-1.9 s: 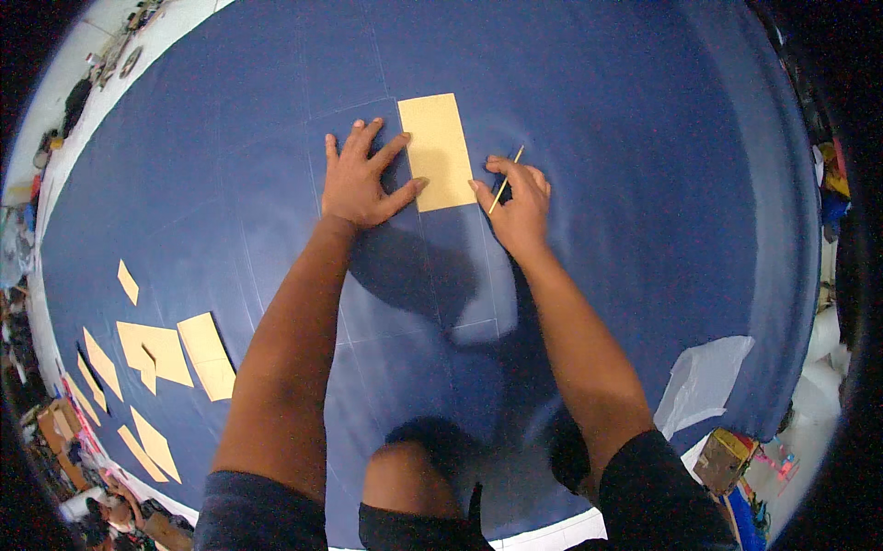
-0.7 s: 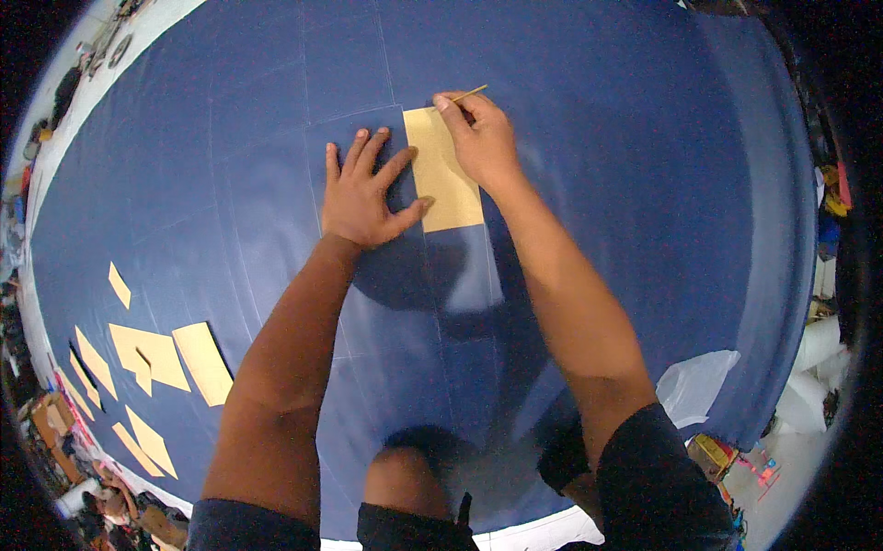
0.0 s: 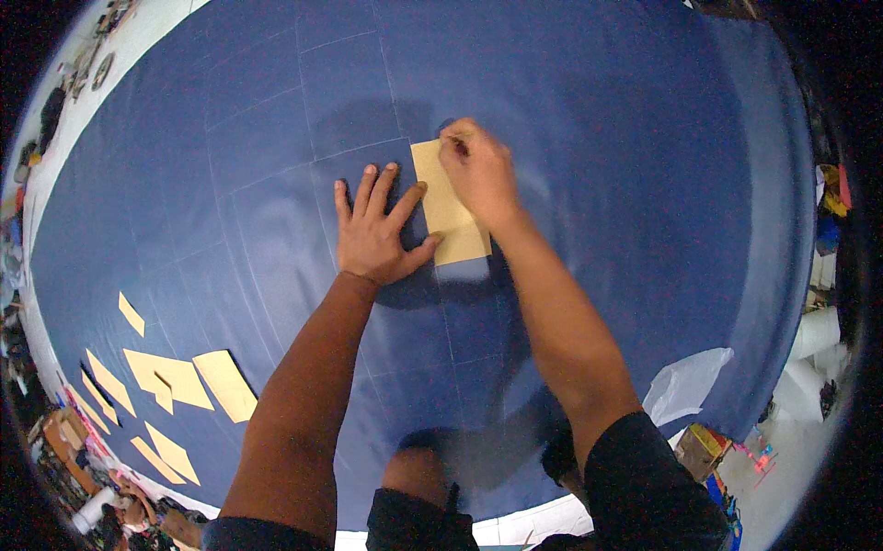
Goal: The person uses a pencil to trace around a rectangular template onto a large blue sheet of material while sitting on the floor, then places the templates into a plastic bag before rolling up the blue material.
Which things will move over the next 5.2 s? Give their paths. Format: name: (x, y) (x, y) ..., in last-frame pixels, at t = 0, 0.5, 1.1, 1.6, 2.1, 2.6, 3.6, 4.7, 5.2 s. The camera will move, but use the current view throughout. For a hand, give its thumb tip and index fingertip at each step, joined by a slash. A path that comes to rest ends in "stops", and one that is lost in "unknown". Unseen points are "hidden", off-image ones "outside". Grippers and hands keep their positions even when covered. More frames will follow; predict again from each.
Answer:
thin yellow pencil: (457, 139) (497, 135) (624, 239) (706, 342) (523, 109) (477, 60) (472, 63) (514, 181) (556, 219)
left hand: (435, 237)/(421, 185) (434, 238)/(420, 186) (429, 235)/(419, 185) (430, 239)/(413, 191) (433, 252)/(419, 210) (447, 265)/(437, 223) (444, 261)/(435, 222) (476, 410)/(468, 423) (491, 393)/(482, 412)
right hand: (443, 139)/(448, 134) (481, 137)/(487, 132) (510, 279)/(510, 265) (692, 352)/(691, 340) (512, 123)/(506, 107) (468, 76)/(455, 62) (464, 78)/(451, 61) (516, 202)/(505, 192) (567, 243)/(556, 234)

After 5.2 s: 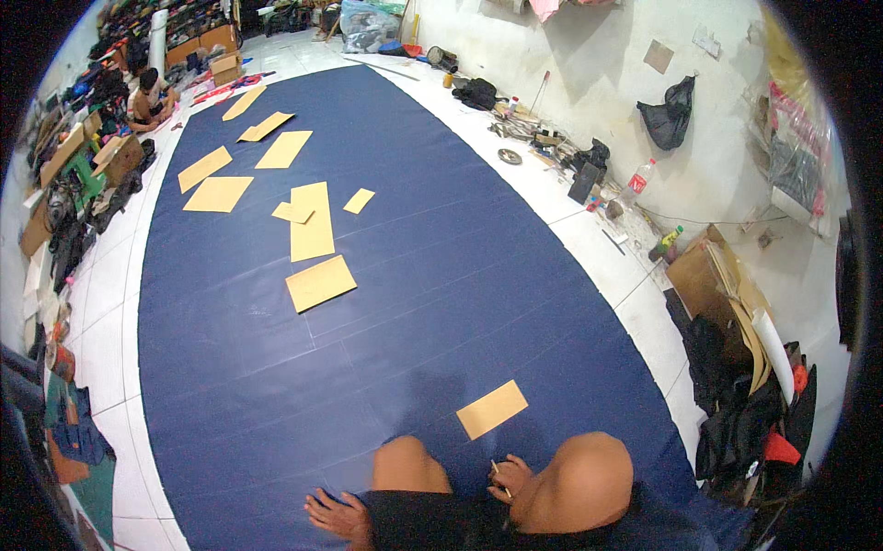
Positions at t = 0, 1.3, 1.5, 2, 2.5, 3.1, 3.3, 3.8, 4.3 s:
rectangular tan cardboard template: (493, 409) (493, 409) (493, 409) (493, 409) (496, 407) (543, 372) (545, 372) stops
thin yellow pencil: (501, 479) (528, 459) (529, 459) (525, 455) (508, 429) (566, 374) stops
left hand: (339, 495)/(315, 493) (334, 484)/(303, 483) (337, 488)/(304, 484) (355, 499)/(331, 492) (345, 505)/(329, 493) (486, 412)/(478, 402) (515, 405)/(509, 391) stops
right hand: (490, 494)/(492, 485) (520, 463)/(513, 455) (520, 466)/(514, 459) (513, 465)/(514, 457) (499, 436)/(496, 421) (556, 376)/(555, 368) stops

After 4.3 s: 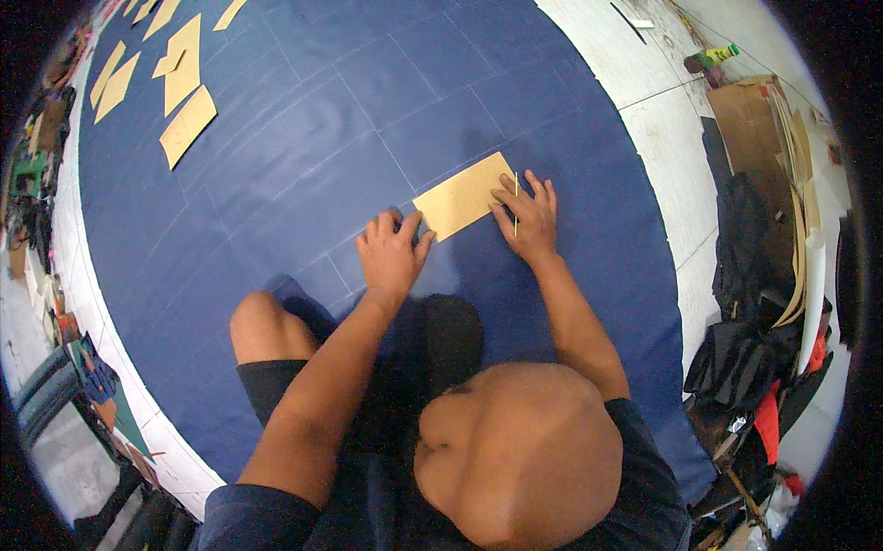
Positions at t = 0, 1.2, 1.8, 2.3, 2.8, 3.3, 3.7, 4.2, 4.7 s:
rectangular tan cardboard template: (464, 197) (464, 196) (465, 195) (463, 189) (479, 180) stops
thin yellow pencil: (516, 204) (517, 205) (516, 206) (522, 200) (456, 183) (494, 163) (522, 149) (523, 152) (539, 195)
left hand: (430, 235)/(416, 215) (432, 232)/(417, 211) (430, 234)/(417, 210) (457, 234)/(459, 216) (458, 238)/(461, 210) (457, 243)/(461, 213) (455, 233)/(466, 204) (462, 215)/(483, 190) (459, 216)/(480, 189)
right hand: (494, 206)/(496, 191) (495, 207)/(497, 192) (495, 208)/(497, 194) (507, 200)/(507, 183) (437, 187)/(435, 181) (433, 191)/(432, 186) (506, 150)/(507, 151) (511, 152)/(513, 150) (530, 194)/(529, 189)

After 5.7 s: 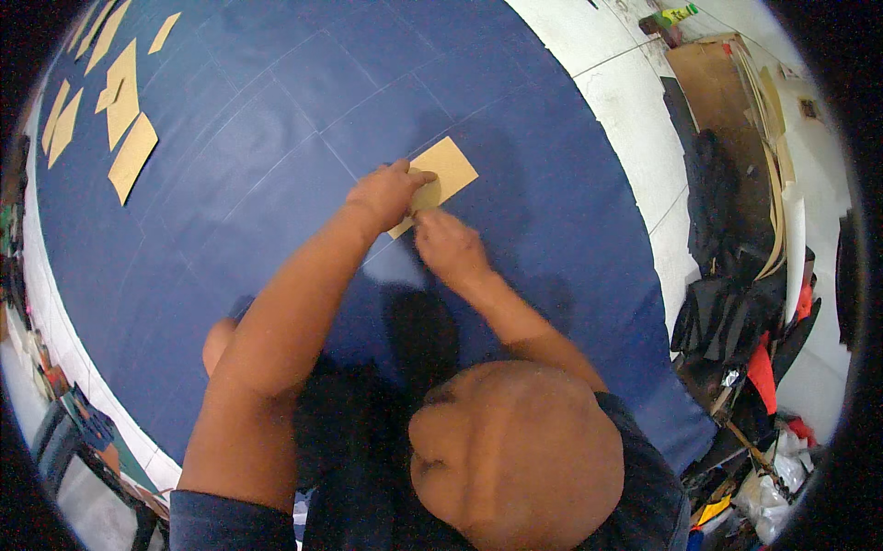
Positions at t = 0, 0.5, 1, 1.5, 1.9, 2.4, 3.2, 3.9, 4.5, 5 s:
rectangular tan cardboard template: (432, 179) (457, 164) (513, 127) (513, 126) (514, 127) (517, 126) (512, 126) (513, 121) (524, 110) (524, 110)
thin yellow pencil: (465, 192) (447, 201) (515, 161) (513, 161) (512, 160) (512, 159) (515, 161) (514, 160) (488, 125) (476, 124)
left hand: (403, 205)/(431, 179) (393, 183)/(403, 163) (461, 199)/(466, 163) (463, 198)/(463, 156) (462, 198)/(458, 155) (463, 198)/(460, 155) (464, 200)/(463, 156) (475, 178)/(478, 156) (484, 185)/(489, 154) (484, 190)/(488, 158)
right hand: (419, 231)/(420, 219) (439, 204)/(449, 181) (498, 165)/(505, 151) (495, 166)/(505, 152) (496, 163)/(504, 149) (497, 162)/(504, 149) (499, 162)/(506, 149) (499, 163)/(504, 145) (473, 128)/(469, 122) (468, 131)/(467, 127)

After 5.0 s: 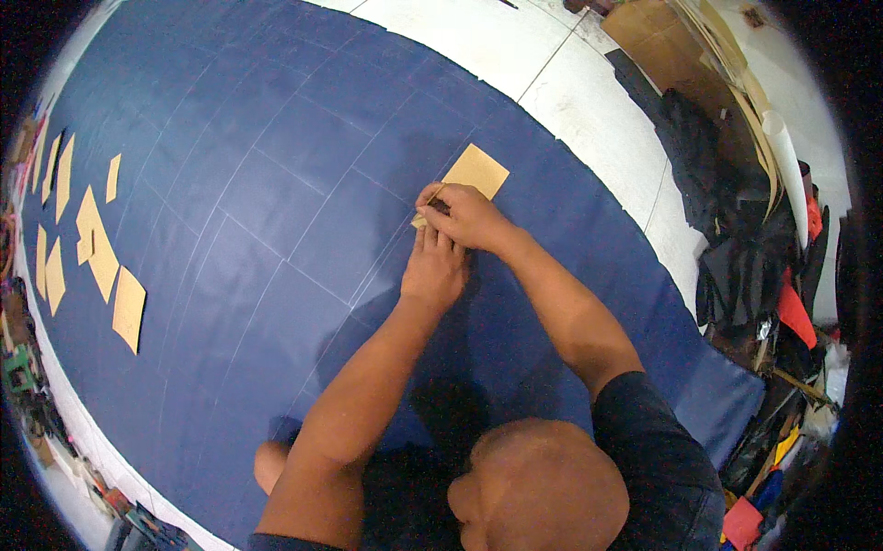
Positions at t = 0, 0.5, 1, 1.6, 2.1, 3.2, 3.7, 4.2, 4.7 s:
rectangular tan cardboard template: (472, 176) (472, 176) (472, 176) (472, 176) (472, 176) (256, 359) (154, 472) outside (243, 530)
thin yellow pencil: (433, 196) (489, 133) (502, 149) (523, 171) hidden (422, 271) (439, 219) (332, 310) (207, 431)
left hand: (464, 258)/(457, 223) (458, 239)/(457, 213) (455, 228)/(454, 205) (453, 231)/(469, 200) (449, 227)/(467, 200) (294, 368)/(283, 370) (249, 427)/(246, 426) outside outside
right hand: (427, 208)/(426, 202) (478, 134)/(482, 133) (494, 148)/(498, 144) (516, 172)/(519, 170) (465, 251)/(467, 244) (418, 274)/(416, 262) (424, 234)/(421, 220) (234, 160)/(236, 153) (239, 451)/(226, 440)

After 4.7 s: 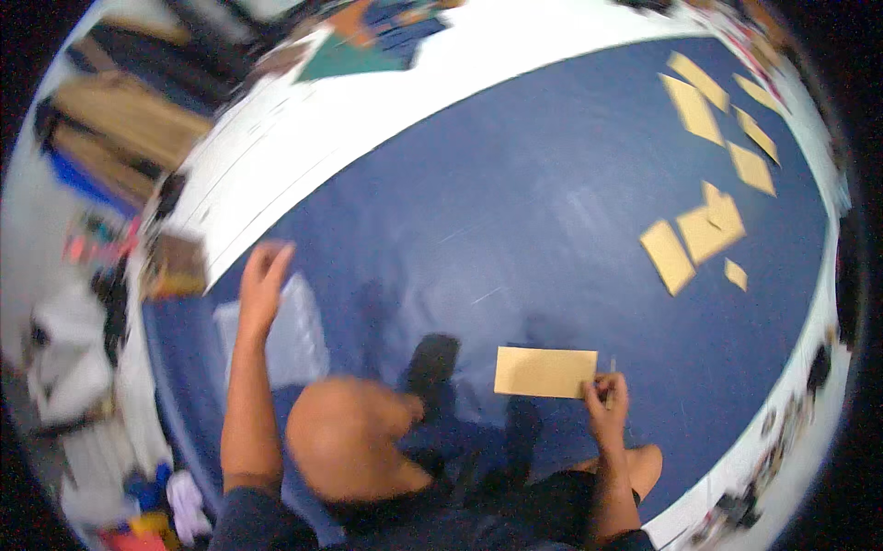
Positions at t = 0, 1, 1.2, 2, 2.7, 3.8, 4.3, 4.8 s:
rectangular tan cardboard template: (545, 373) (455, 479) outside hidden hidden hidden hidden hidden
thin yellow pencil: (611, 382) (522, 547) hidden hidden hidden hidden hidden hidden
translucent plastic bag: (280, 335) (319, 328) (322, 363) hidden hidden outside outside outside
left hand: (286, 264)/(279, 259) (261, 305)/(252, 308) (249, 321)/(246, 321) unknown
right hand: (583, 387)/(598, 390) (474, 532)/(499, 534) unknown

